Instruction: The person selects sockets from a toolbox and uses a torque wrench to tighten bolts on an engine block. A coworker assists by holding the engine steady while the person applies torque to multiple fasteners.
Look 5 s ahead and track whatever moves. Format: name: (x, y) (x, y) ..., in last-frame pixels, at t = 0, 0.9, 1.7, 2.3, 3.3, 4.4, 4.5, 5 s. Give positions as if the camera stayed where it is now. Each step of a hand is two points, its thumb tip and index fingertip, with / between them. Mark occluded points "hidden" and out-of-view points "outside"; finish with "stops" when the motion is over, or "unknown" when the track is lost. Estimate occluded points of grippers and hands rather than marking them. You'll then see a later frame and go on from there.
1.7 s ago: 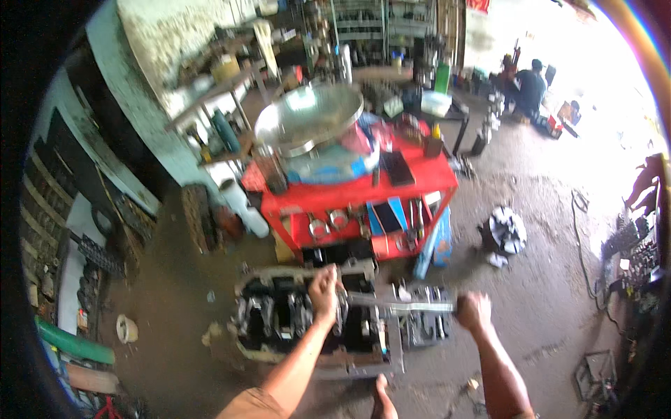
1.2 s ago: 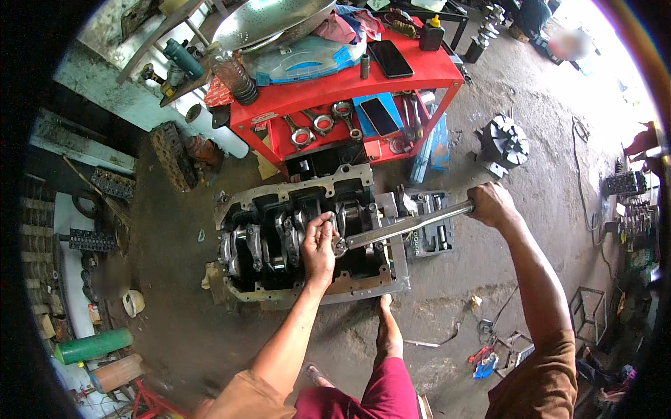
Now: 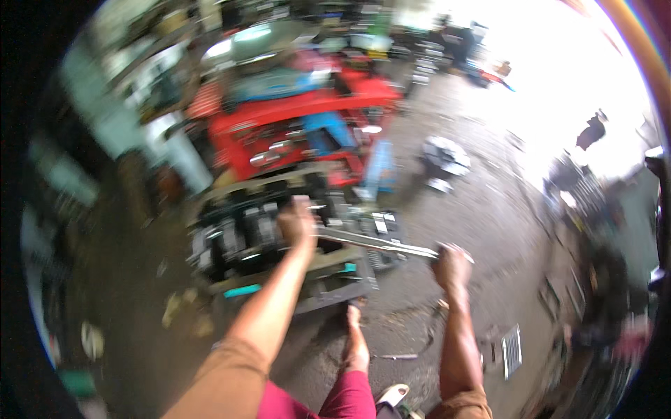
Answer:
long silver torque wrench: (380, 244) (270, 202) (280, 192) (280, 212) (301, 264) (394, 215) (393, 230) (393, 232)
left hand: (299, 197)/(309, 213) (198, 218)/(202, 215) (201, 200)/(204, 200) (212, 232)/(213, 230) (212, 217)/(229, 225) (337, 175)/(339, 173) (341, 175)/(345, 176) (333, 156)/(342, 170)
right hand: (435, 259)/(438, 256) (318, 170)/(324, 171) (339, 169)/(340, 170) (337, 183)/(341, 174) (369, 281)/(375, 276) (445, 247)/(454, 239) (438, 270)/(448, 264) (440, 275)/(445, 275)

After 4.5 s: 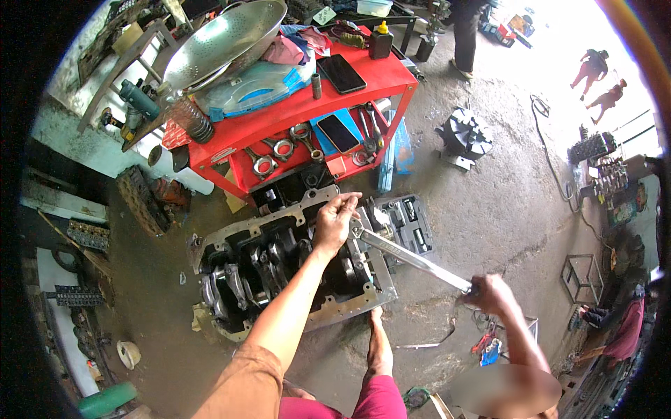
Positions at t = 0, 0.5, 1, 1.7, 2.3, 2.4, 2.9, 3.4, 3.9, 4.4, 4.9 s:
long silver torque wrench: (417, 262) (416, 266) (412, 273) (430, 287) (420, 309) (417, 314) (419, 306) (243, 233) (249, 231) (248, 232) (242, 249)
left hand: (355, 199)/(359, 197) (343, 178)/(356, 190) (354, 194)/(358, 195) (371, 240)/(374, 238) (372, 217)/(381, 225) (374, 216)/(384, 224) (361, 226)/(364, 223) (184, 264)/(183, 254) (177, 262)/(189, 257) (175, 255)/(189, 252) (188, 286)/(194, 286)
right hand: (462, 299)/(474, 290) (463, 307)/(469, 307) (456, 307)/(465, 309) (474, 317)/(486, 308) (455, 353)/(463, 353) (450, 360)/(457, 360) (457, 340)/(472, 343) (306, 192)/(312, 174) (301, 186)/(305, 172) (306, 196)/(311, 183) (288, 192)/(290, 182)

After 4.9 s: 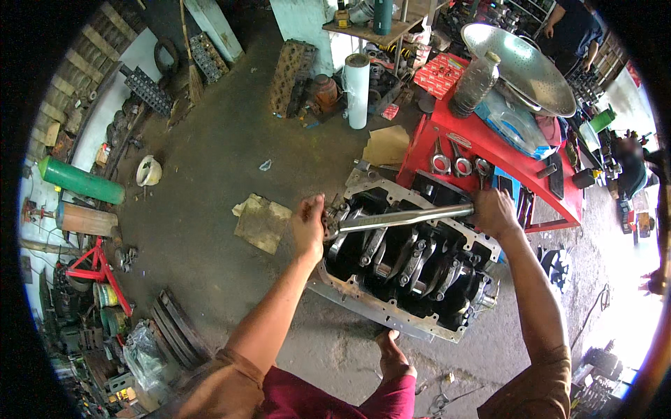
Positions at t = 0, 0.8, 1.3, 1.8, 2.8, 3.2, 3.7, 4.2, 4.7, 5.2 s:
long silver torque wrench: (407, 218) (377, 298) (385, 298) (382, 295) (395, 393) outside outside (450, 322) (430, 297) (442, 298)
small metal socket: hidden hidden hidden hidden hidden hidden hidden outside outside (370, 418)
left hand: (323, 196)/(325, 200) (346, 202)/(351, 211) (353, 192)/(361, 202) (357, 199)/(363, 205) outside (245, 398)/(246, 396) (244, 388)/(246, 388) outside/(341, 415) outside (373, 417)/(373, 410)
right hand: (473, 214)/(479, 209) (402, 354)/(417, 353) (420, 356)/(431, 352) (408, 343)/(415, 344) outside outside outside (438, 342)/(440, 343) (419, 310)/(431, 298) (453, 324)/(466, 313)

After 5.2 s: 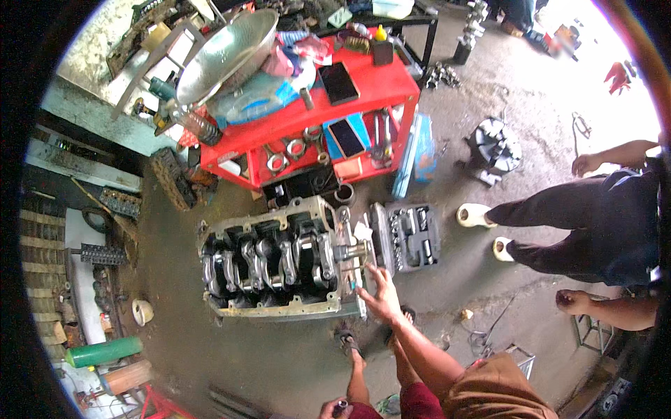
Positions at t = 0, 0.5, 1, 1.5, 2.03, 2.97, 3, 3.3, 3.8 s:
small metal socket: (341, 406) (281, 230) (255, 247) (252, 250) hidden hidden hidden hidden hidden
left hand: (343, 404)/(340, 398) (285, 235)/(277, 225) (259, 248)/(251, 240) (256, 255)/(253, 246) (312, 300)/(303, 297) (423, 323)/(423, 323) (433, 315)/(432, 315) (525, 185)/(519, 178) (497, 204)/(501, 205)
right hand: (366, 286)/(376, 268) (472, 399)/(473, 399) outside/(433, 418) outside (446, 411)/(444, 411) (551, 362)/(549, 364) (550, 361)/(549, 363) (575, 332)/(573, 333) (590, 266)/(588, 268)

